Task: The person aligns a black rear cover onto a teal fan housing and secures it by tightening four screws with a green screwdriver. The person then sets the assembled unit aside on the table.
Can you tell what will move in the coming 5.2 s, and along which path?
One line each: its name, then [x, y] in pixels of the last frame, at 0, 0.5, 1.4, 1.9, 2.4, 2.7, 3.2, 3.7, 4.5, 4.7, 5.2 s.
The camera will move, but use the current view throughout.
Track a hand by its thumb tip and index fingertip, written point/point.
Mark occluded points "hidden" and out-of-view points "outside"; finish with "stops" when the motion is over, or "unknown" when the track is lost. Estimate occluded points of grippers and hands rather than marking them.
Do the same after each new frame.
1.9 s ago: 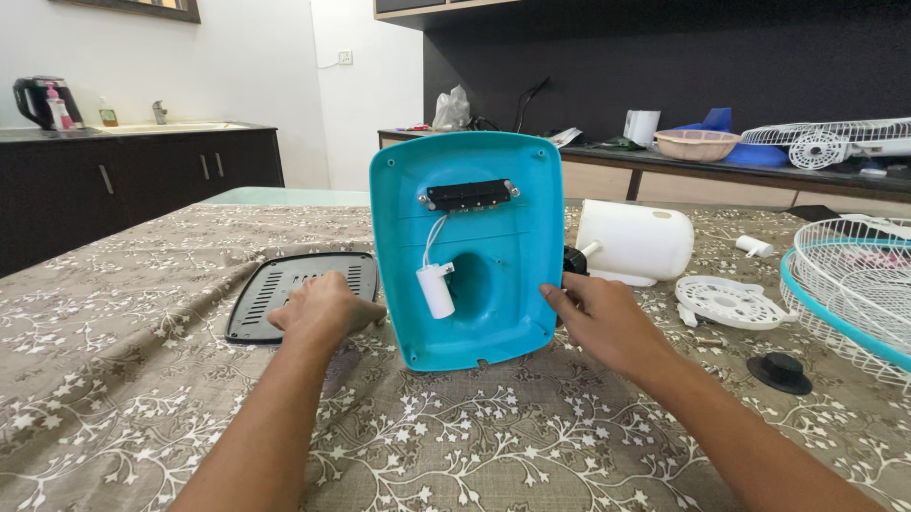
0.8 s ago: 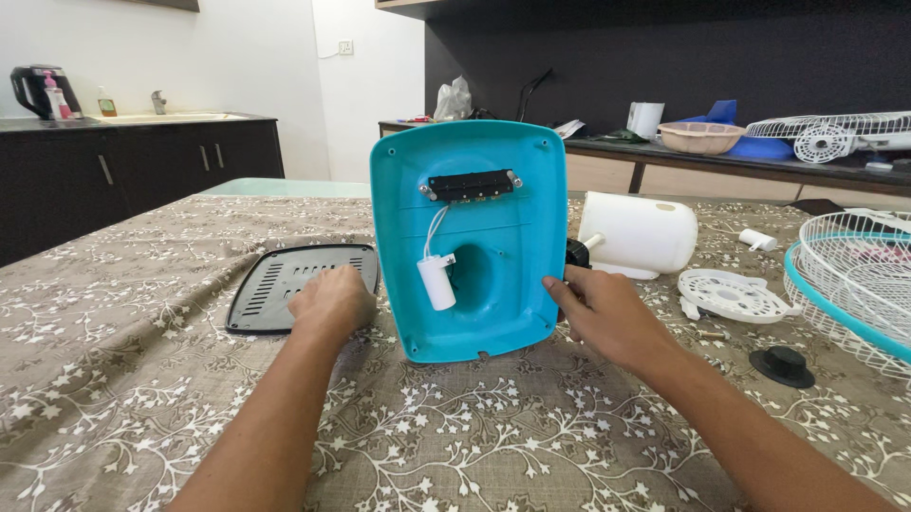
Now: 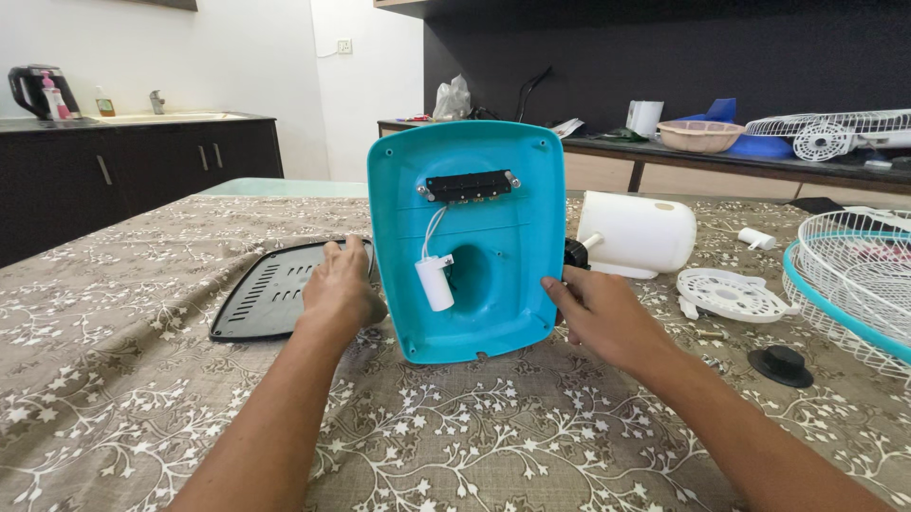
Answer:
black vented rear cover: [289, 289] [274, 282] [271, 289] [302, 198] [124, 140] [343, 147] [491, 214] [472, 245] [494, 230] [480, 233] [457, 239]
teal fan housing: [468, 242] [468, 243] [467, 241] [469, 240] [470, 244] [521, 250] [368, 193] [363, 209] [408, 317] [398, 327] [362, 182]
left hand: [379, 316]/[353, 256] [362, 278]/[364, 246] [355, 310]/[335, 300] [286, 241]/[270, 227] [19, 155]/[38, 144] [233, 199]/[239, 168] [416, 257]/[407, 237] [394, 266]/[373, 253] [406, 209]/[395, 177] [393, 214]/[385, 179] [369, 223]/[357, 193]
right hand: [545, 282]/[556, 310] [546, 282]/[557, 309] [547, 282]/[558, 309] [546, 281]/[557, 310] [548, 285]/[557, 311] [558, 254]/[553, 259] [586, 240]/[585, 218] [564, 255]/[566, 231] [571, 252]/[572, 220] [561, 253]/[567, 223] [541, 262]/[544, 252]

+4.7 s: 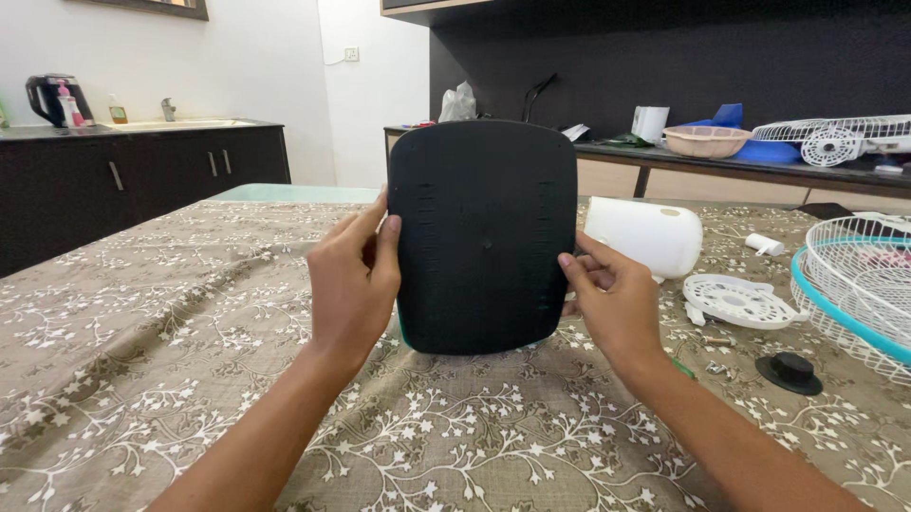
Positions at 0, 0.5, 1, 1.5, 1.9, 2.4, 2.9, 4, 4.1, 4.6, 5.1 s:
black vented rear cover: [483, 238] [460, 243] [476, 244] [472, 241] [466, 241] [454, 240] [452, 240] [463, 239] stops
teal fan housing: [403, 330] [367, 188] [393, 144] [400, 338] hidden hidden hidden hidden hidden hidden hidden
left hand: [397, 219]/[390, 185] [374, 228]/[362, 199] [404, 240]/[383, 202] [412, 248]/[377, 200] [400, 242]/[363, 196] [420, 256]/[341, 193] [439, 271]/[387, 223] [454, 304]/[424, 277] [454, 306]/[422, 280] [439, 358]/[416, 292] [436, 341]/[416, 303]
right hand: [563, 257]/[569, 228] [543, 266]/[547, 257] [559, 253]/[559, 257] [557, 251]/[555, 254] [544, 264]/[554, 251] [535, 274]/[544, 234] [527, 283]/[544, 239] [497, 334]/[520, 257] [498, 336]/[526, 259] [502, 337]/[518, 263] [496, 338]/[518, 265]

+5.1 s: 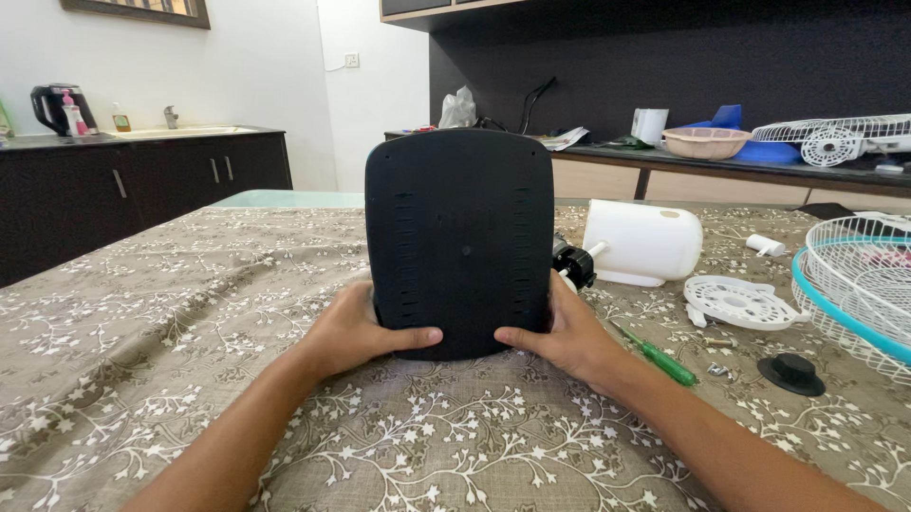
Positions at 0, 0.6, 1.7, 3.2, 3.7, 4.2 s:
left hand: [436, 344]/[417, 306] [436, 284]/[362, 214] [401, 217]/[375, 164] [429, 160]/[408, 138] [429, 172]/[394, 147] [444, 266]/[409, 244]
right hand: [496, 341]/[518, 268] [494, 175]/[538, 135] [513, 167]/[522, 147] [486, 222]/[540, 138] [490, 284]/[512, 230] [485, 322]/[501, 251]

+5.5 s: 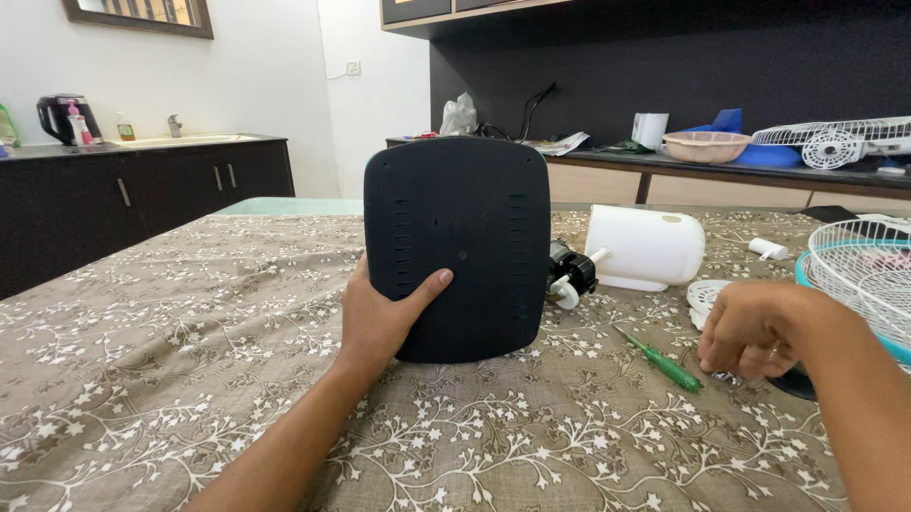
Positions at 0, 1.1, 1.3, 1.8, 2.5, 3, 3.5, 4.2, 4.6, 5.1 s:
right hand: [721, 368]/[714, 364] [583, 270]/[571, 257] [566, 254]/[555, 241] [540, 162]/[546, 123] [537, 162]/[548, 120] [533, 156]/[538, 138] [527, 158]/[530, 153] [520, 157]/[534, 161] [528, 143]/[550, 170] [627, 310]/[646, 318]

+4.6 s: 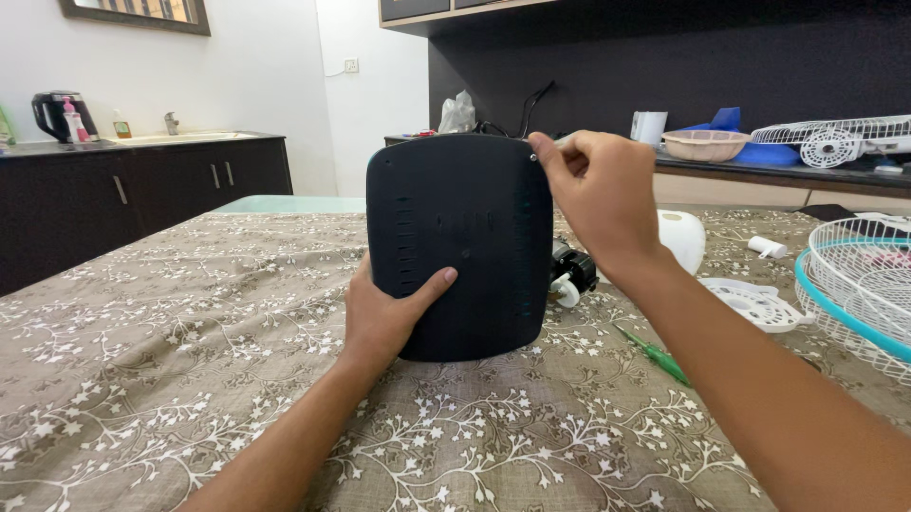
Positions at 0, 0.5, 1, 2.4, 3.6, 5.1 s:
green screwdriver: [658, 357] [658, 357] [642, 315] [583, 156] stops
right hand: [532, 139]/[553, 167] [629, 309]/[648, 317] [613, 296]/[618, 303] [564, 161]/[567, 150] [563, 165]/[558, 147] [556, 168]/[568, 147]

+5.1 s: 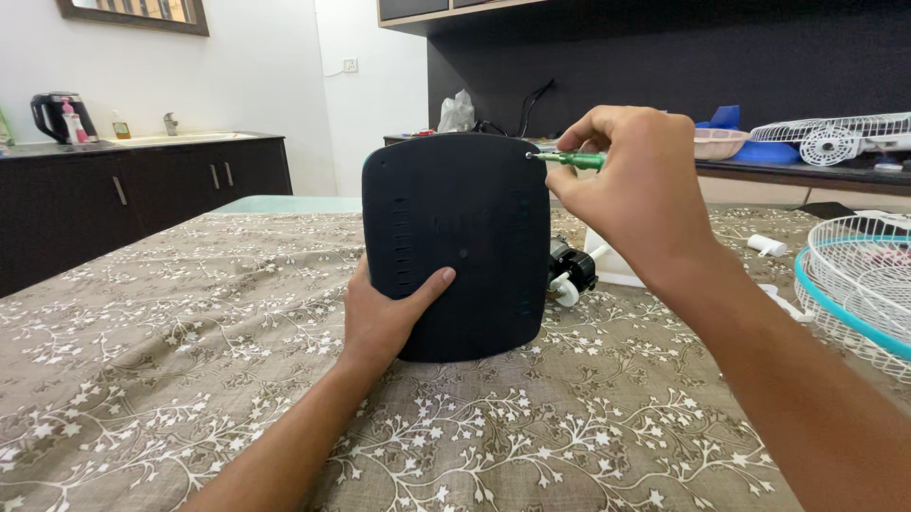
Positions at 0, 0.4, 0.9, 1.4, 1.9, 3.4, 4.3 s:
green screwdriver: [581, 161] [582, 145] [585, 141] [582, 146] [570, 147] [549, 150] [564, 150]
right hand: [555, 168]/[566, 147] [546, 146]/[570, 152] [545, 140]/[575, 157] [554, 151]/[571, 137] [557, 156]/[581, 146] [558, 153]/[581, 155] [561, 161]/[566, 144]

